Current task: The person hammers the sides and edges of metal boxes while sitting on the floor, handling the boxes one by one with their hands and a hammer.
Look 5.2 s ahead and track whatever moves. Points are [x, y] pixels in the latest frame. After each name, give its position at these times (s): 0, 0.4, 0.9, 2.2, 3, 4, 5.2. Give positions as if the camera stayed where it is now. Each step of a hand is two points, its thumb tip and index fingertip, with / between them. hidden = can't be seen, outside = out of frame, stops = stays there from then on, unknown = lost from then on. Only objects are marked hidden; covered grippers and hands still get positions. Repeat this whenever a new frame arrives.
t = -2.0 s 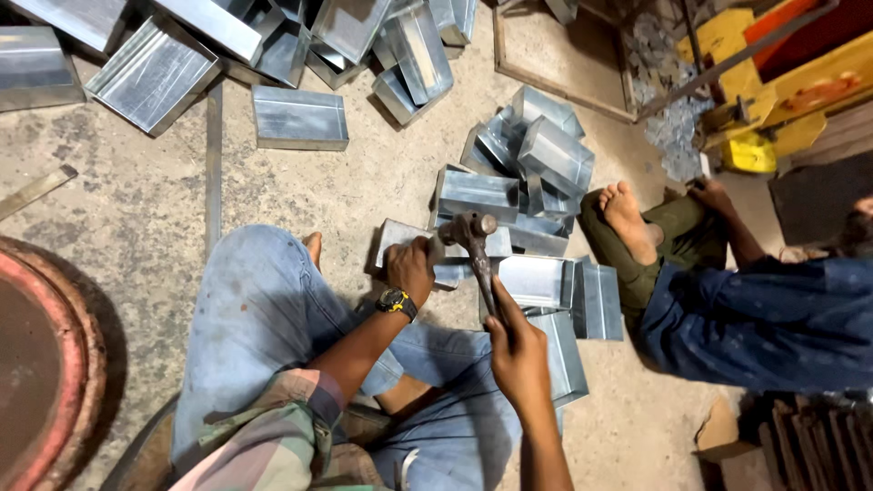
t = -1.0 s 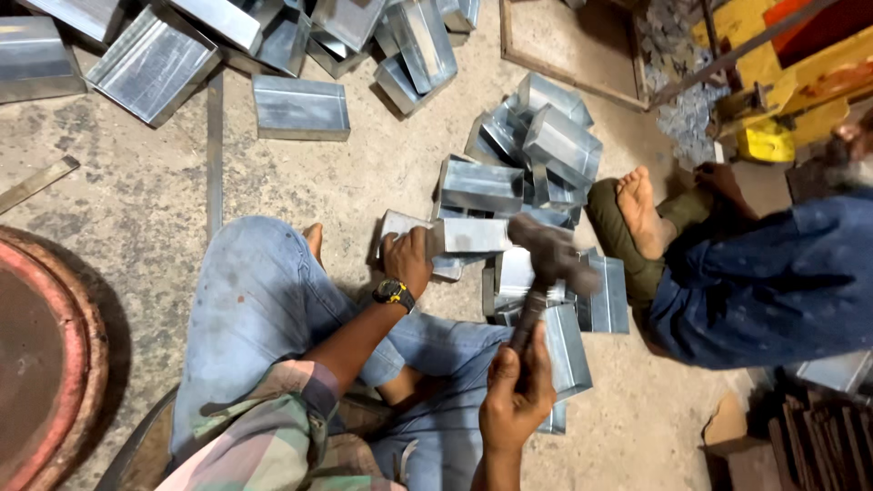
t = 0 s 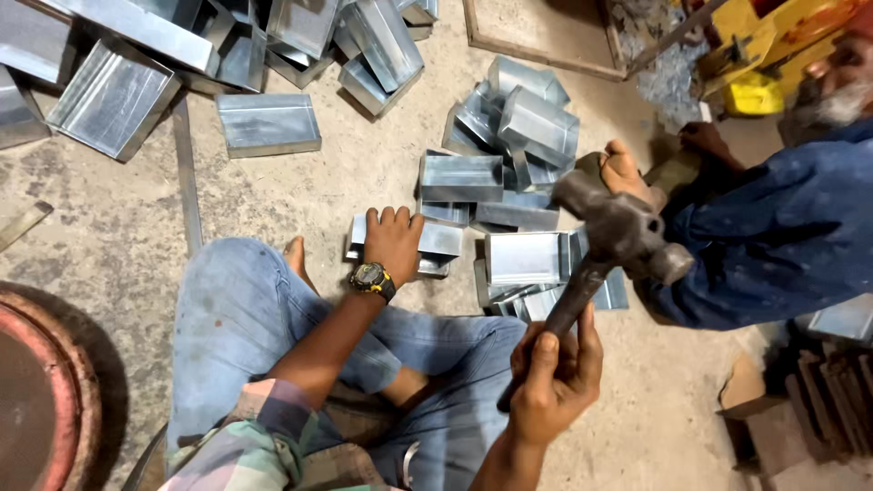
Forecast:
ball-peen hammer: [589, 273] [508, 275] [487, 271] [601, 295] [443, 248] [519, 275] [452, 286]
rectangular sheet metal box: [409, 239] [405, 237] [403, 239] [435, 249] [447, 248] [429, 231] [396, 243]
left hand: [408, 245]/[413, 223] [405, 239]/[411, 226] [404, 241]/[409, 229] [389, 257]/[386, 235] [393, 257]/[388, 231] [378, 252]/[372, 230] [392, 280]/[404, 304]
right hand: [545, 338]/[580, 306] [490, 326]/[511, 301] [473, 322]/[489, 295] [517, 293]/[549, 266] [463, 282]/[474, 258] [486, 319]/[507, 299] [443, 317]/[461, 297]

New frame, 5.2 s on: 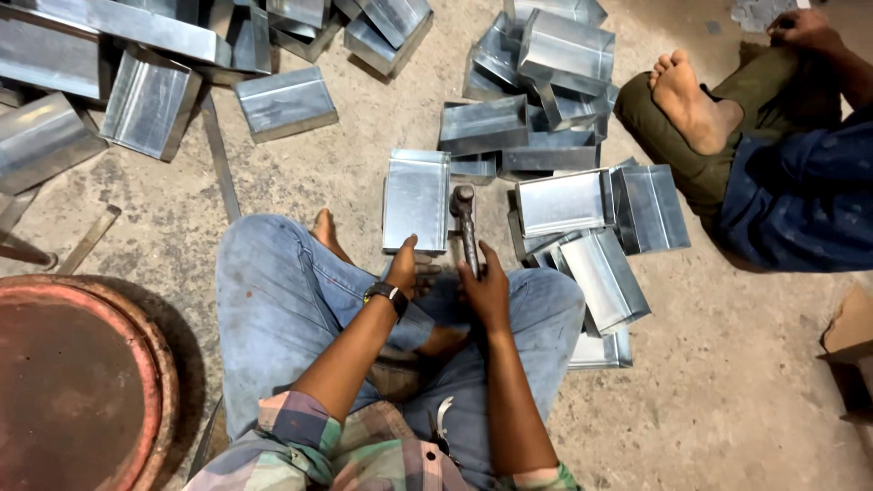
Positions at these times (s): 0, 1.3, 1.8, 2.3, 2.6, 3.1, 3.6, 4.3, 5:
ball-peen hammer: [468, 235] [527, 252] [519, 252] [510, 246] [544, 225] [457, 215] [492, 227] [491, 211] [524, 227]
rectangular sheet metal box: [484, 124] [484, 124] [485, 160] [421, 192] [431, 185] [442, 186] [431, 196] [422, 212] [421, 192]
left hand: [415, 237]/[433, 260] [460, 165]/[445, 138] [473, 173]/[476, 169] [431, 205]/[417, 171] [439, 185]/[423, 143] [435, 195]/[436, 148] [428, 195]/[427, 150] [412, 208]/[412, 171] [443, 199]/[436, 153]
right hand: [461, 265]/[480, 245] [504, 270]/[513, 263] [504, 268]/[514, 258] [495, 260]/[508, 247] [516, 262]/[533, 240] [461, 253]/[472, 233] [485, 253]/[503, 232] [482, 232]/[495, 219] [511, 256]/[520, 238]

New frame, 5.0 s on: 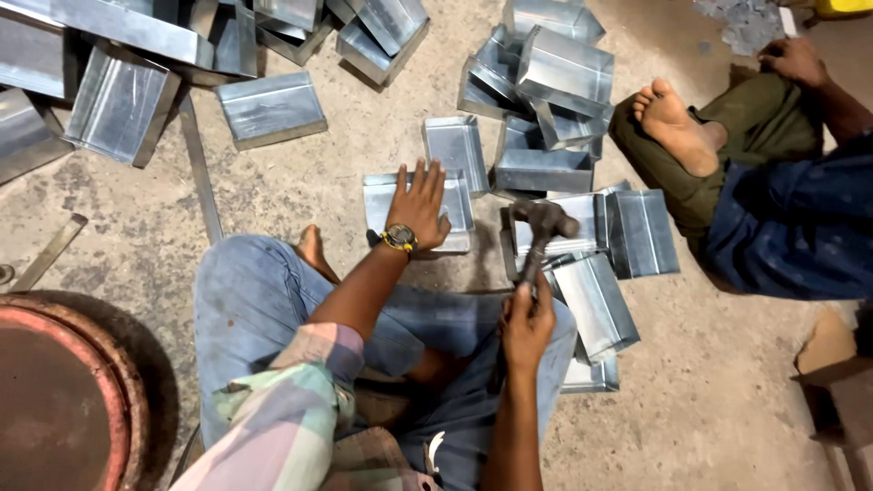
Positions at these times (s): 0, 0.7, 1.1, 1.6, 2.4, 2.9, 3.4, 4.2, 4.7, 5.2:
ball-peen hammer: [533, 255] [521, 251] [502, 252] [487, 232] [519, 252] [598, 265] [557, 235] [506, 241] [521, 239] [530, 250]
rectangular sheet metal box: [417, 203] [419, 203] [418, 213] [416, 226] [427, 216] [434, 213] [432, 215] [426, 211] [424, 211] [429, 207]
left hand: [444, 217]/[437, 167] [441, 223]/[425, 216] [442, 231]/[426, 216] [439, 248]/[425, 230] [428, 187]/[427, 184] [433, 204]/[433, 191] [435, 208]/[435, 195] [428, 205]/[429, 195] [422, 201]/[422, 192] [393, 215]/[379, 175]
right hand: [521, 286]/[529, 266] [511, 286]/[524, 265] [495, 277]/[506, 261] [486, 258]/[501, 238] [511, 275]/[516, 260] [553, 289]/[563, 266] [533, 272]/[540, 254] [494, 256]/[514, 244] [513, 262]/[507, 268] [522, 283]/[513, 286]

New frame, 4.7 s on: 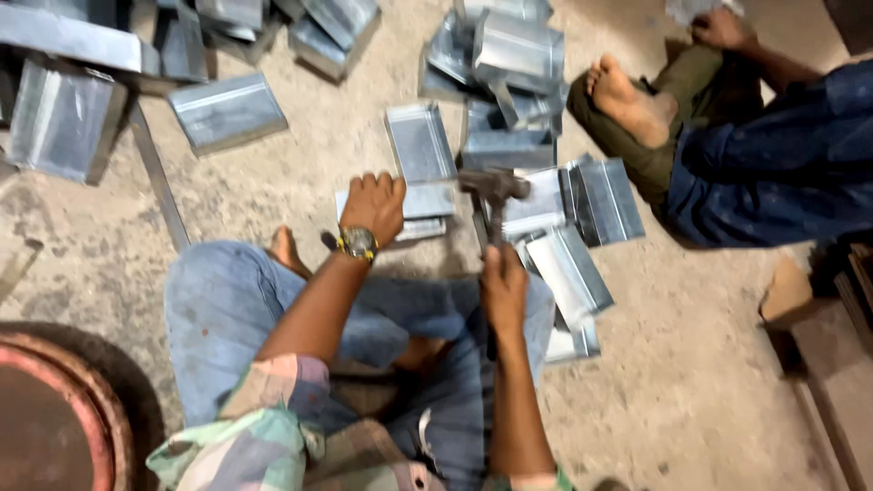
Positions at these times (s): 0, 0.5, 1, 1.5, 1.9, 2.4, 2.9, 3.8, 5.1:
ball-peen hammer: [494, 222] [502, 232] [413, 206] [423, 220] [437, 227] [466, 224] [525, 226] [450, 233] [490, 219]
rectangular sheet metal box: [397, 205] [402, 199] [421, 194] [416, 195] [391, 197] [376, 202] [369, 205] [371, 213] [383, 210]
left hand: [394, 194]/[393, 186] [367, 211]/[349, 172] [376, 226]/[357, 199] [372, 222]/[353, 194] [351, 197]/[342, 175] [364, 200]/[362, 167] [376, 206]/[378, 184] [377, 216]/[378, 191] [379, 206]/[384, 191]
right hand: [488, 245]/[483, 252] [496, 265]/[489, 268] [405, 230]/[415, 241] [419, 249]/[427, 269] [436, 261]/[431, 268] [465, 264]/[477, 229] [510, 270]/[538, 231] [446, 267]/[461, 234] [491, 269]/[504, 224]

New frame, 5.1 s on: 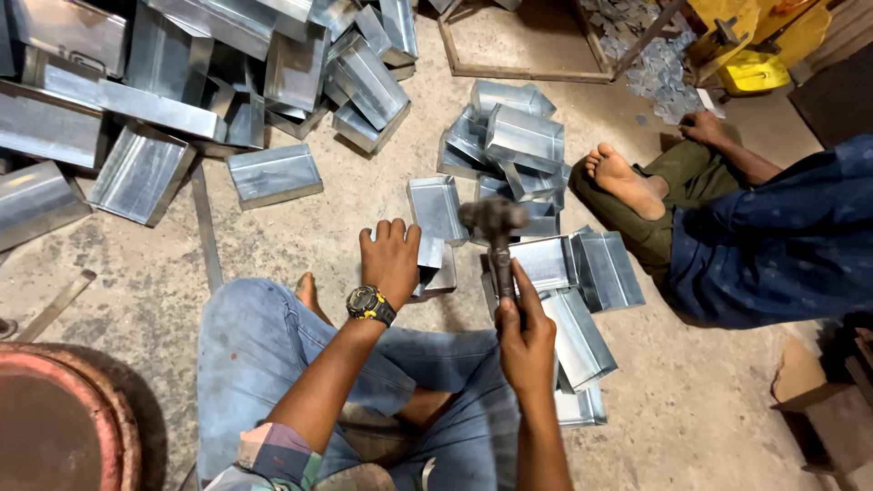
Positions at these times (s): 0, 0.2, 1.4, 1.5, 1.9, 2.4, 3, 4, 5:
ball-peen hammer: [501, 259] [484, 268] [509, 321] [514, 315] [514, 316] [551, 309] [546, 318] [550, 279] [513, 260]
rectangular sheet metal box: [409, 254] [408, 253] [199, 55] hidden hidden hidden hidden hidden hidden
rectangular sheet metal box: [537, 265] [537, 265] [537, 265] [537, 265] [537, 265] [527, 268] [488, 268] [414, 244] [409, 269]
left hand: [406, 251]/[411, 237] [403, 255]/[410, 240] [209, 50]/[177, 50] [306, 154]/[300, 155] [476, 275]/[475, 257] [500, 297]/[503, 287] [483, 285]/[475, 283] [422, 236]/[401, 203] [413, 284]/[404, 234]
right hand: [502, 303]/[513, 264] [478, 305]/[491, 266] [504, 332]/[514, 315] [510, 336]/[523, 319] [507, 335]/[522, 318] [534, 322]/[553, 315] [530, 329]/[551, 317] [520, 317]/[552, 297] [491, 282]/[493, 273]

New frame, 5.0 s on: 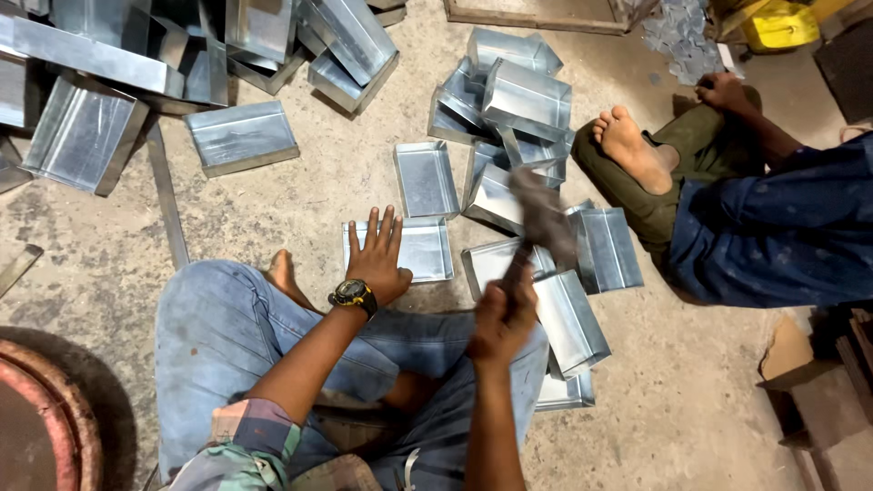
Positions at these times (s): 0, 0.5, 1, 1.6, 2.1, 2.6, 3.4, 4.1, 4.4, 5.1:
ball-peen hammer: [522, 259] [535, 273] [465, 245] [501, 263] [530, 270] [477, 279] [493, 266] [687, 327] [497, 268] [468, 275]
rectangular sheet metal box: [398, 252] [386, 256] [398, 252] [429, 251] [409, 225] [403, 238] [406, 259] [401, 243] [401, 250] [399, 253]
left hand: [403, 274]/[395, 216] [418, 250]/[399, 209] [426, 257]/[420, 203] [406, 259]/[404, 233] [400, 246]/[379, 189] [402, 252]/[378, 195] [390, 237]/[391, 218] [405, 254]/[402, 226] stops
right hand: [495, 284]/[498, 273] [518, 303]/[542, 281] [462, 275]/[475, 245] [490, 300]/[510, 272] [506, 302]/[526, 277] [471, 310]/[486, 283] [484, 307]/[501, 282] [587, 323]/[622, 308] [492, 288]/[514, 269] [468, 308]/[483, 279]

